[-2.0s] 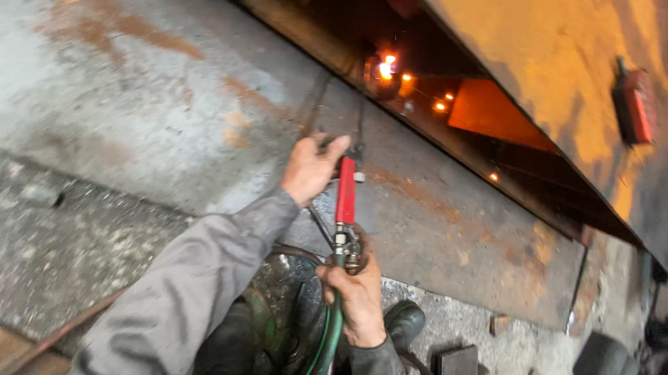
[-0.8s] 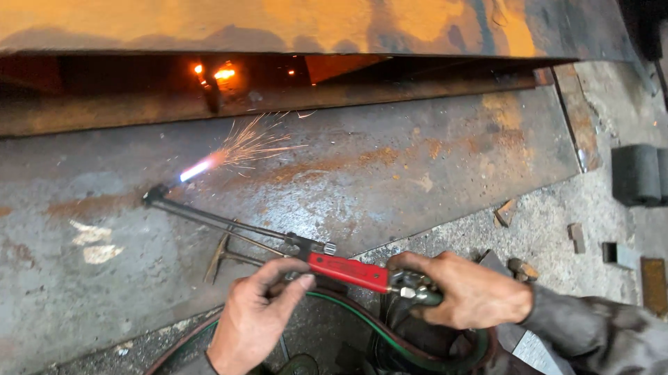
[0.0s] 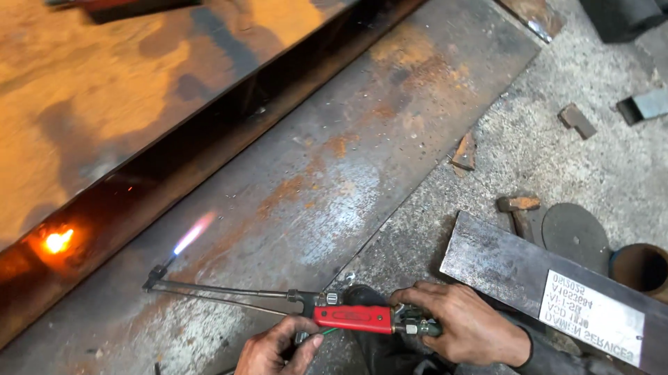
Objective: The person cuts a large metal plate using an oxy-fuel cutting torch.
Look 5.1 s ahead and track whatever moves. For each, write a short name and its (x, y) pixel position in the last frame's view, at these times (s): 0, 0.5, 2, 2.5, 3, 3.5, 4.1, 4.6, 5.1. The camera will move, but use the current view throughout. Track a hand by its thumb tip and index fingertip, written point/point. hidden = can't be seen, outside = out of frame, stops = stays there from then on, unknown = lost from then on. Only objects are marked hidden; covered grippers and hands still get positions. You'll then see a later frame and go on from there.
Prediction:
red-handled oxy-fuel cutting torch with hoses: (339, 317) (344, 219) (266, 201) (262, 196) (263, 194) (260, 193) (259, 191) (259, 195) (258, 201)
left hand: (315, 341)/(313, 325) (321, 215)/(318, 209) (241, 192)/(245, 187) (238, 185)/(243, 180) (239, 182)/(243, 178) (237, 182)/(241, 179) (235, 180)/(240, 177) (235, 184)/(241, 180) (234, 189)/(241, 186)
right hand: (423, 342)/(393, 301) (397, 257)/(389, 225) (296, 247)/(304, 217) (291, 240)/(300, 210) (292, 238)/(301, 206) (287, 239)/(296, 206) (284, 237)/(295, 204) (287, 244)/(298, 207) (284, 253)/(293, 217)

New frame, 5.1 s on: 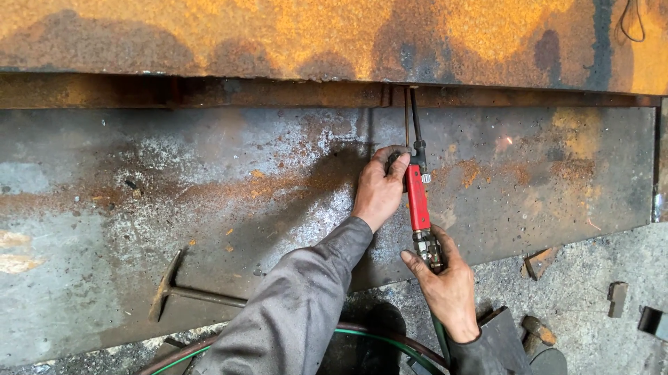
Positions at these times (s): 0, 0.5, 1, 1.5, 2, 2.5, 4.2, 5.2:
red-handled oxy-fuel cutting torch with hoses: (415, 186) (412, 190) (411, 191) (410, 192) (411, 192) (411, 192) hidden (413, 204)
left hand: (406, 157)/(405, 154) (402, 159)/(404, 157) (401, 160)/(401, 158) (401, 161)/(401, 162) (402, 162)/(402, 162) (401, 161)/(401, 161) (411, 180)/(411, 180) (399, 172)/(397, 169)

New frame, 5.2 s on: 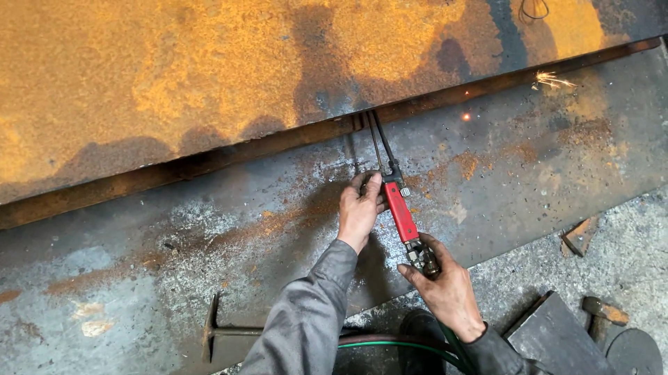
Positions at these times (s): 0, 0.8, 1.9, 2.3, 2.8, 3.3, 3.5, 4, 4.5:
red-handled oxy-fuel cutting torch with hoses: (398, 203) (400, 207) (401, 213) (402, 213) (405, 213) (405, 214) stops
left hand: (377, 177)/(379, 175) (380, 181)/(385, 180) (380, 188)/(385, 186) (381, 189)/(385, 187) (384, 188)/(389, 186) (384, 190)/(389, 188) stops
right hand: (402, 269)/(421, 236) (404, 274)/(423, 240) (406, 282)/(427, 248) (408, 282)/(429, 248) (412, 283)/(433, 248) (412, 284)/(434, 250) stops

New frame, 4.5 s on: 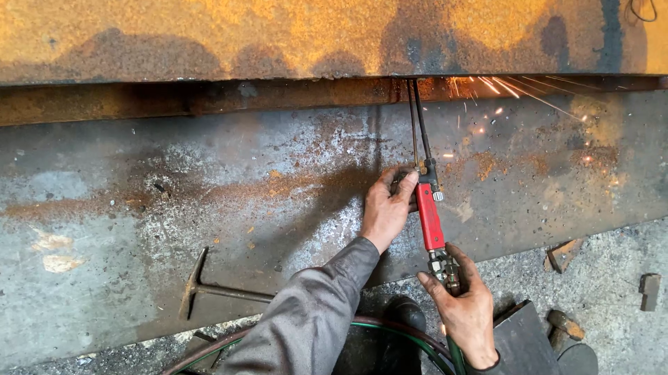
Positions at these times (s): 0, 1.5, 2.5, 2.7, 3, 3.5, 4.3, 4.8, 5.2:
red-handled oxy-fuel cutting torch with hoses: (428, 206) (429, 210) (430, 215) (431, 217) (432, 220) (436, 217) (492, 194) (491, 200) (493, 203)
left hand: (414, 177)/(416, 175) (415, 182)/(416, 182) (416, 189)/(416, 189) (417, 191)/(418, 189) (418, 192)/(420, 191) (422, 191)/(423, 190) (506, 160)/(495, 135) (506, 167)/(494, 142) (508, 170)/(496, 146)
right hand: (421, 278)/(447, 248) (423, 284)/(448, 253) (425, 291)/(451, 259) (426, 292)/(452, 260) (427, 296)/(453, 263) (432, 291)/(457, 259) (484, 261)/(489, 231) (485, 268)/(488, 237) (488, 271)/(488, 243)

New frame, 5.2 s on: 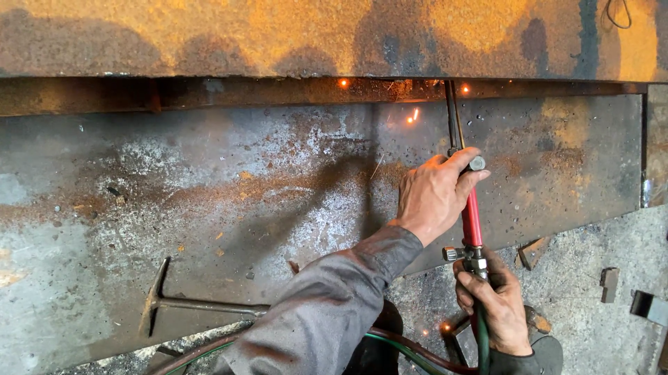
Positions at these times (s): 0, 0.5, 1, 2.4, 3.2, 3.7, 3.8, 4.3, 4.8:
red-handled oxy-fuel cutting torch with hoses: (470, 208) (469, 201) (474, 215) (589, 241) (579, 170) (606, 143) (615, 143) (597, 143) (573, 147)
left hand: (485, 176)/(473, 150) (485, 168)/(473, 143) (492, 182)/(480, 157) (543, 294)/(535, 276) (417, 222)/(403, 204) (550, 191)/(525, 171) (590, 158)/(563, 141) (592, 113)/(567, 114) (561, 113)/(545, 118)
right hand: (464, 276)/(464, 247) (462, 269)/(466, 235) (468, 286)/(470, 253) (580, 298)/(572, 279) (576, 210)/(549, 204) (602, 183)/(583, 172) (613, 184)/(594, 174) (608, 183)/(613, 171) (581, 191)/(595, 180)

